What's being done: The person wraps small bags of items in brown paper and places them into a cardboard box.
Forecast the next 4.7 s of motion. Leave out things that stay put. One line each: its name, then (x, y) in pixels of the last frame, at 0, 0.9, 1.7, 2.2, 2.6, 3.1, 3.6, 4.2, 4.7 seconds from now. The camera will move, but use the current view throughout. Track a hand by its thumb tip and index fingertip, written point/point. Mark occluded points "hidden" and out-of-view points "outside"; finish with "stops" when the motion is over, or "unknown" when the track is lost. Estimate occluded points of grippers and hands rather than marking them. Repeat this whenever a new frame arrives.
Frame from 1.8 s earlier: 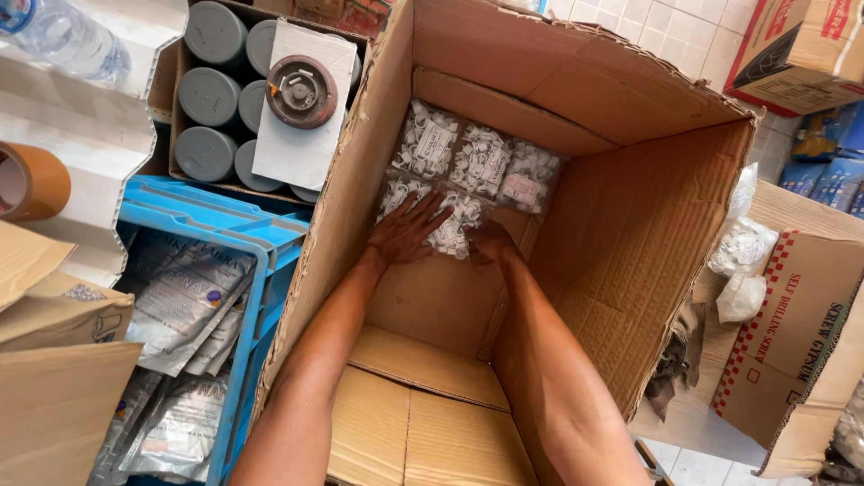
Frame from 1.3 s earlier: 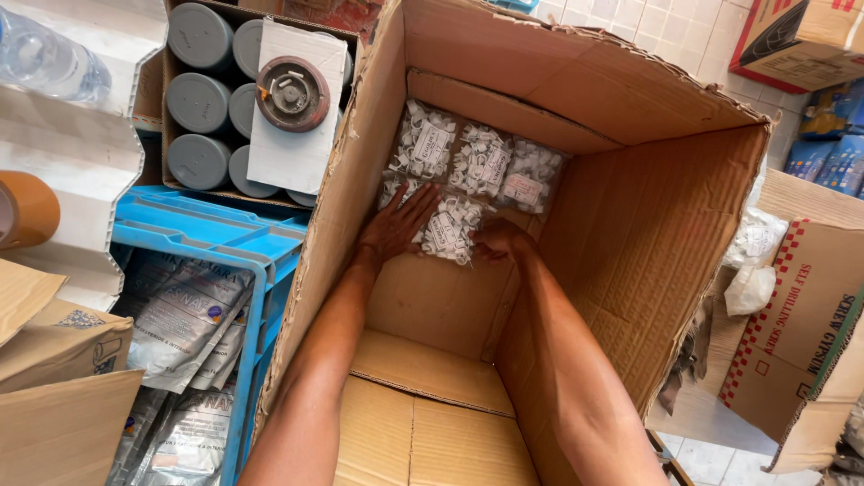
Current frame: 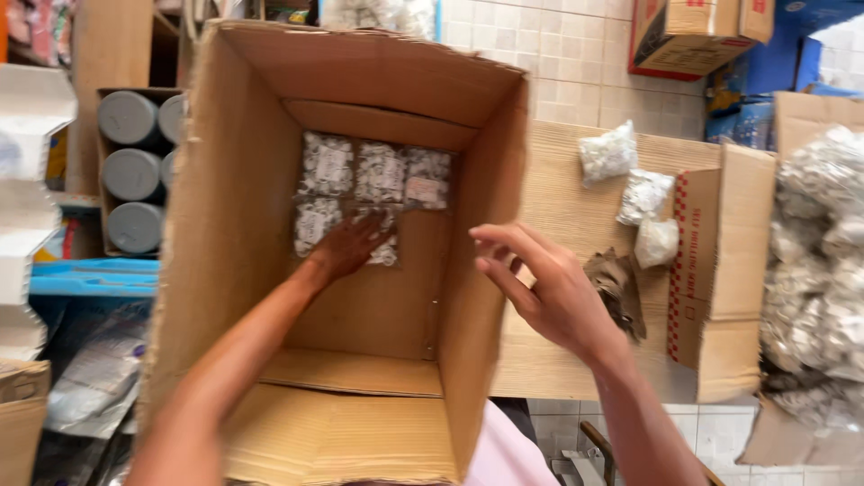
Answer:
small labelled bag of white clips: (607, 153) (607, 153) (570, 189) (541, 292) (543, 290) (554, 304) stops
crumpled brown cloth: (618, 293) (618, 293) (618, 293) (618, 293) (615, 309) (617, 310) (617, 326) (617, 319) (598, 307)
left hand: (367, 256)/(391, 231) (584, 304)/(592, 286) (562, 247)/(560, 208) (534, 320)/(533, 292) (562, 304)/(527, 279) (550, 330)/(558, 297) (555, 342)/(558, 304) stops
right hand: (481, 265)/(470, 240) (595, 296)/(596, 277) (560, 205)/(590, 177) (548, 307)/(554, 295) (575, 327)/(585, 302) (588, 334)/(598, 316) (570, 344)/(580, 313) (562, 353)/(577, 313) (556, 320)/(563, 309)

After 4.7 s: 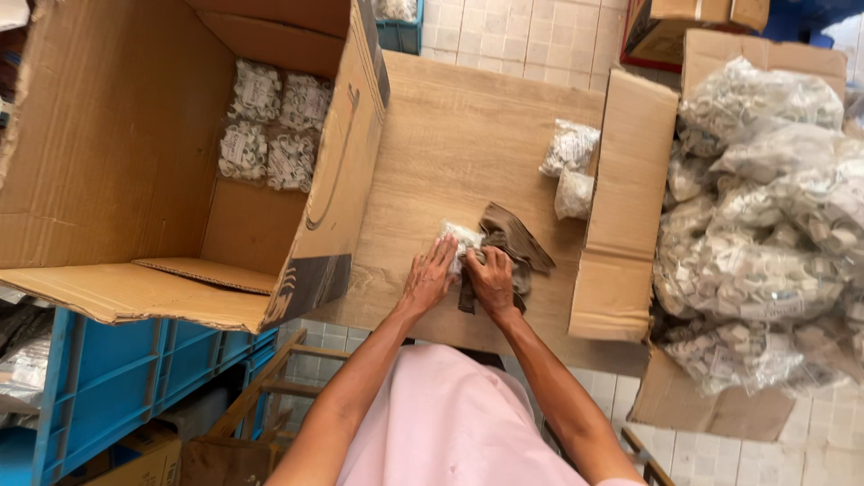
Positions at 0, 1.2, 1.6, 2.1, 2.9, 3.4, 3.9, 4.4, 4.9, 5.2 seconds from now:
left hand: (455, 279)/(457, 240) (455, 277)/(458, 241) (457, 280)/(459, 242) (456, 280)/(459, 241) (443, 265)/(458, 237) (454, 274)/(454, 238) stops
right hand: (464, 262)/(470, 251) (464, 284)/(463, 270) (472, 259)/(468, 244) (479, 257)/(470, 240) (469, 263)/(469, 239) (470, 270)/(463, 256) (477, 268)/(476, 257) (481, 239)/(479, 225) (479, 250)/(478, 235) (469, 270)/(464, 258)

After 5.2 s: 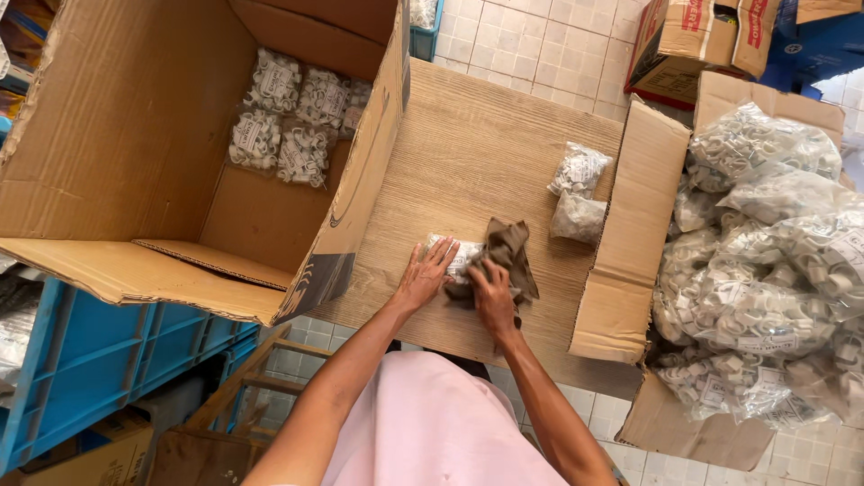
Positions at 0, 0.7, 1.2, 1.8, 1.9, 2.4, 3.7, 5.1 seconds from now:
crumpled brown cloth: (505, 262) (499, 261) (499, 249) (495, 259) (497, 256) (495, 247) (508, 247) (517, 246)
left hand: (451, 282)/(458, 245) (448, 281)/(454, 242) (447, 280)/(455, 243) (450, 264)/(444, 237) (454, 267)/(444, 237) (450, 267)/(443, 237) (452, 269)/(448, 237) (446, 272)/(452, 238)
right hand: (471, 280)/(468, 267) (459, 271)/(459, 260) (465, 268)/(462, 250) (463, 275)/(457, 259) (473, 270)/(467, 255) (466, 245)/(464, 231) (478, 252)/(470, 235) (502, 250)/(490, 232)

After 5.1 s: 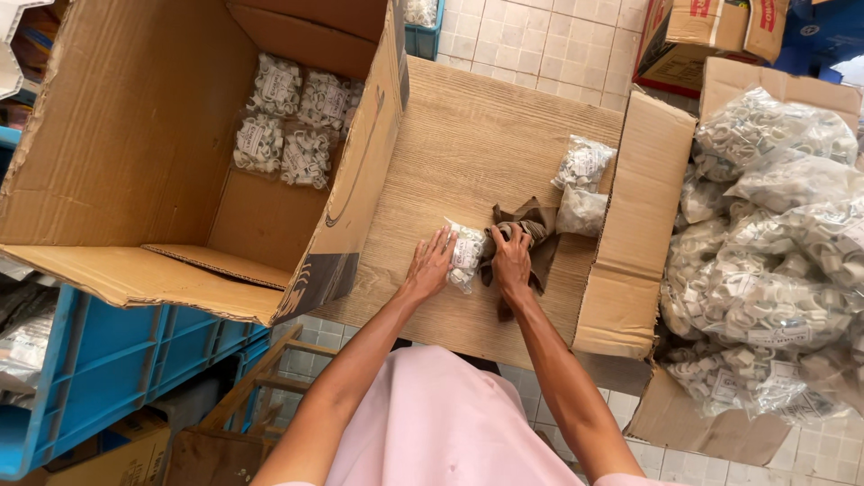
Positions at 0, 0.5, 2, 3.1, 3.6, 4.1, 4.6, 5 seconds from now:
crumpled brown cloth: (520, 242) (517, 245) (519, 246) (504, 245) (515, 251) (503, 232) (492, 229) (508, 241)
right hand: (505, 246)/(493, 228) (497, 255)/(484, 235) (497, 252)/(488, 233) (477, 266)/(463, 250) (493, 261)/(486, 242) (484, 242)/(467, 220) (478, 253)/(456, 238) (494, 266)/(479, 242)

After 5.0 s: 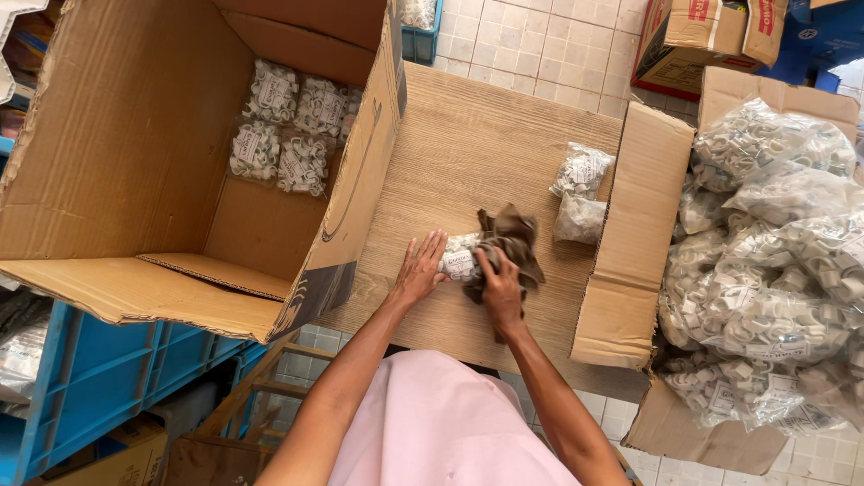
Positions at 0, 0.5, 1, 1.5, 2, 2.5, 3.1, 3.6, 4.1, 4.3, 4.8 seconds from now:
small labelled bag of white clips: (460, 257) (461, 256) (459, 253) (452, 255) (458, 262) (457, 257) (456, 262) (458, 262) (466, 282) (469, 293) (465, 320)
crumpled brown cloth: (506, 248) (517, 257) (505, 265) (491, 253) (515, 254) (493, 249) (501, 256) (521, 264) stops
left hand: (448, 280)/(447, 235) (448, 279)/(446, 235) (447, 279)/(443, 235) (441, 281)/(440, 237) (434, 277)/(451, 242) (456, 282)/(446, 245) (459, 288)/(440, 233) (443, 295)/(445, 250) (442, 311)/(463, 271) (444, 305)/(475, 282) (459, 346)/(477, 337)
right hand: (492, 274)/(477, 250) (501, 277)/(491, 252) (485, 288)/(470, 265) (466, 272)/(452, 257) (497, 270)/(487, 249) (469, 273)/(452, 253) (487, 282)/(472, 265) (452, 279)/(478, 252) (467, 277)/(484, 265) (476, 284)/(478, 271) (497, 297)/(484, 281)

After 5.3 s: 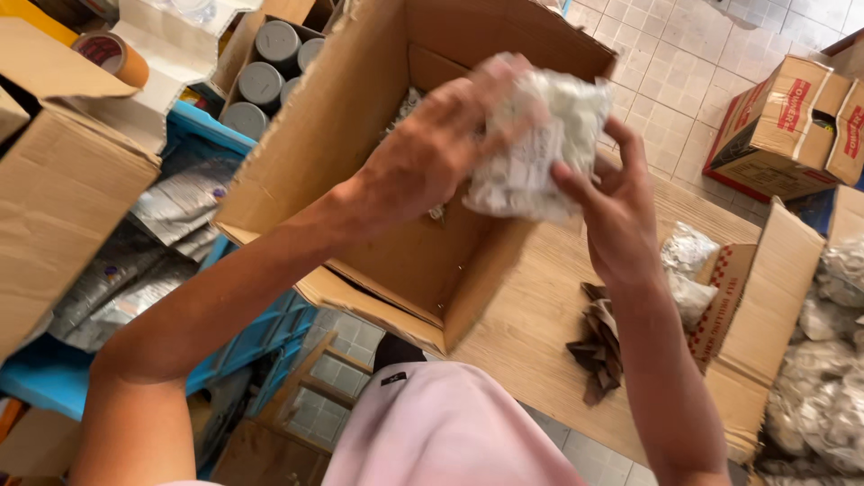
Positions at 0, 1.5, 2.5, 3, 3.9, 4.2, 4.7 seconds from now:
small labelled bag of white clips: (536, 144) (470, 208) (475, 215) (475, 215) hidden hidden hidden
crumpled brown cloth: (598, 344) (598, 344) (598, 344) (598, 344) (647, 346) stops
left hand: (507, 159)/(536, 103) (440, 216)/(456, 190) (439, 215)/(441, 189) (505, 166)/(499, 170) (598, 339)/(610, 327) (598, 352)/(629, 337) (592, 321)/(612, 309)
right hand: (557, 172)/(587, 119) (472, 239)/(487, 197) (515, 162)/(512, 142) (623, 232)/(626, 212) (650, 356)/(652, 348) (660, 306)/(699, 303) (687, 299)/(710, 293)

